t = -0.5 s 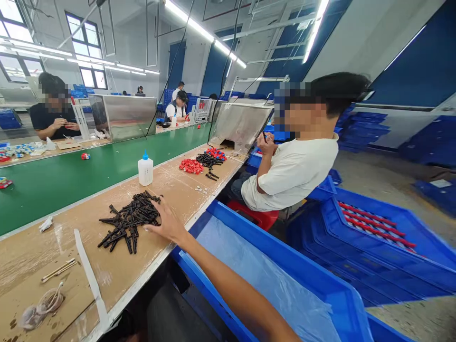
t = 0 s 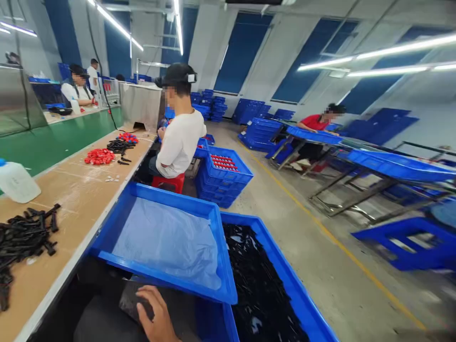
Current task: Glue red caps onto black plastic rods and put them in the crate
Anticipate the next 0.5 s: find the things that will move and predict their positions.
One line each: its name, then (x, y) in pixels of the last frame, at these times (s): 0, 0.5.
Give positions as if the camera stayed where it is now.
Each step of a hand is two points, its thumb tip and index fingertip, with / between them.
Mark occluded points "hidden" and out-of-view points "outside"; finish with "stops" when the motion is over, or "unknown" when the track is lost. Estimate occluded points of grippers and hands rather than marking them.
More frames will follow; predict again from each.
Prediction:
right hand: (136, 310)/(136, 298) (207, 278)/(201, 282)

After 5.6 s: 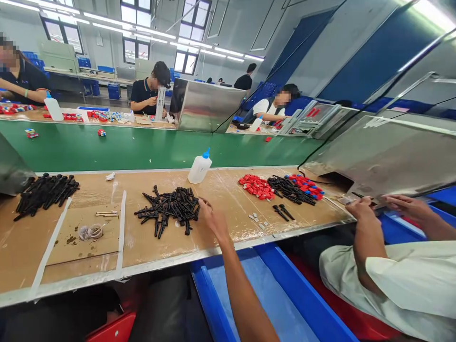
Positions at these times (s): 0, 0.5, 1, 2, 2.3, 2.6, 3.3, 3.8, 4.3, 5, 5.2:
black plastic rod: hidden (196, 187) (191, 187) (63, 297) (56, 297) (55, 293) (61, 276) (73, 265) (73, 264) (77, 263) (77, 263)
right hand: (200, 203)/(194, 200) (190, 189)/(191, 187) (187, 190)/(189, 191) (97, 234)/(106, 216) (97, 233)/(104, 226) (88, 234)/(94, 232) (93, 229)/(95, 229) (100, 225)/(99, 226) (102, 226)/(99, 226) (96, 228)/(92, 228) (95, 229)/(90, 230)

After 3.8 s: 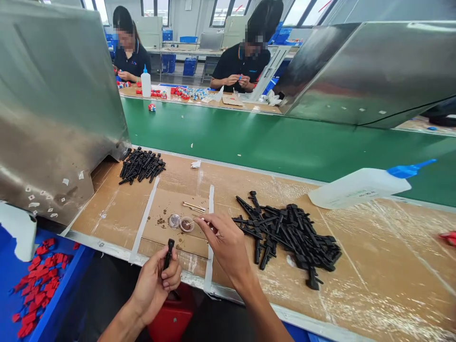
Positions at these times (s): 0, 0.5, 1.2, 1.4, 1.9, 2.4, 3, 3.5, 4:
cotton swab glue applicator: (197, 221) (194, 224) (194, 223) (193, 225) (196, 232) (185, 246) stops
right hand: (198, 222)/(197, 223) (200, 224)/(195, 222) (192, 223)/(187, 221) (192, 224)/(186, 223) (206, 234)/(200, 231) (191, 247)/(185, 244) (189, 249)/(182, 244) stops

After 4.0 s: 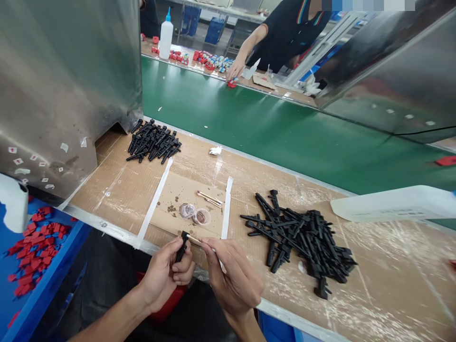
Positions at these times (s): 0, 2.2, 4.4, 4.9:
cotton swab glue applicator: (200, 242) hidden hidden (202, 205)

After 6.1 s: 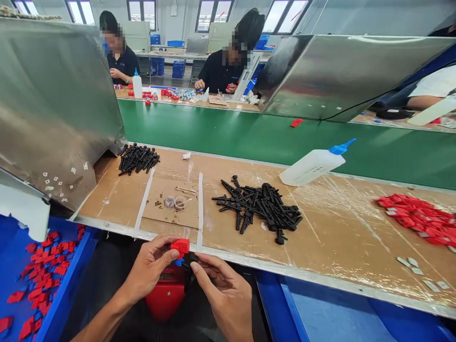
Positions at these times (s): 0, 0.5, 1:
black plastic rod: (191, 260) (189, 264) (177, 293)
red cap with blue part: (180, 249) (184, 252) (195, 278)
left hand: (180, 250)/(185, 242) (183, 253)/(190, 247) (192, 273)/(181, 257)
right hand: (193, 265)/(195, 256) (190, 268)/(192, 258) (191, 300)/(185, 259)

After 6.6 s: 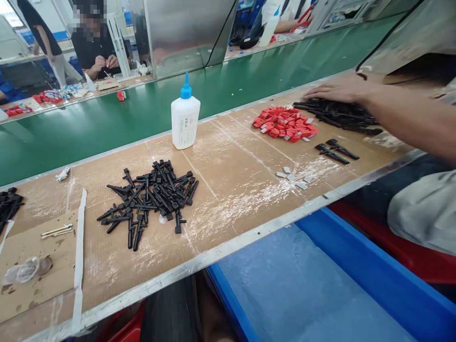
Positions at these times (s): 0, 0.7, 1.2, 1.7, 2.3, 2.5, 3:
cotton swab glue applicator: (36, 261) (36, 261) (36, 261) (36, 261) (36, 261) (39, 270) (45, 265)
black plastic rod: hidden hidden hidden (126, 269) outside outside outside
right hand: (345, 73)/(327, 102) outside (109, 285)/(127, 267) (115, 309)/(134, 293) (23, 286)/(49, 263) (16, 279)/(35, 266) (33, 270)/(39, 263)

